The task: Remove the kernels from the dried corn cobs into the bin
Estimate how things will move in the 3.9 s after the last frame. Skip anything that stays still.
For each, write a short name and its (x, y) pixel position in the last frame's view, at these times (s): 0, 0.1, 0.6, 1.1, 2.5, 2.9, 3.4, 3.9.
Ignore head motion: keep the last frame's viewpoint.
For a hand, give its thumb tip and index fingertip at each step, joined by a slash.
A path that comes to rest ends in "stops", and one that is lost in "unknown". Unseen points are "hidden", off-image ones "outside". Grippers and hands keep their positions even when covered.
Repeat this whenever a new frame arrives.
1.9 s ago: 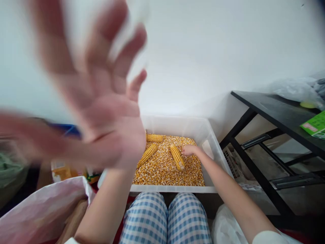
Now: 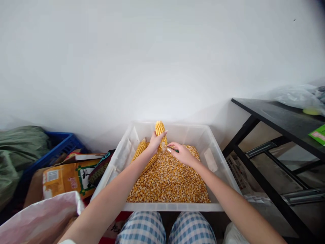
dried yellow corn cob: (161, 135) (162, 135) (163, 136) (163, 135) (169, 140) stops
small green-handled metal tool: (172, 148) (173, 148) (173, 144) (176, 144) (174, 153) (172, 154) (172, 156) (175, 145)
left hand: (166, 131)/(162, 132) (167, 131)/(162, 132) (168, 132)/(163, 134) (167, 132)/(160, 135) (173, 136)/(166, 138) stops
right hand: (169, 150)/(167, 148) (168, 149)/(169, 147) (173, 146)/(174, 150) (168, 147)/(174, 149) (169, 154)/(167, 146) (166, 158)/(166, 146) (167, 158)/(166, 147) (173, 145)/(172, 154)

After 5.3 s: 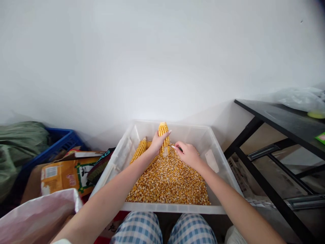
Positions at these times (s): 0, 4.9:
dried yellow corn cob: (165, 138) (170, 161)
small green-handled metal tool: (177, 147) (185, 133)
left hand: (170, 132)/(166, 132) (170, 171)/(169, 160)
right hand: (176, 148)/(175, 149) (182, 133)/(184, 139)

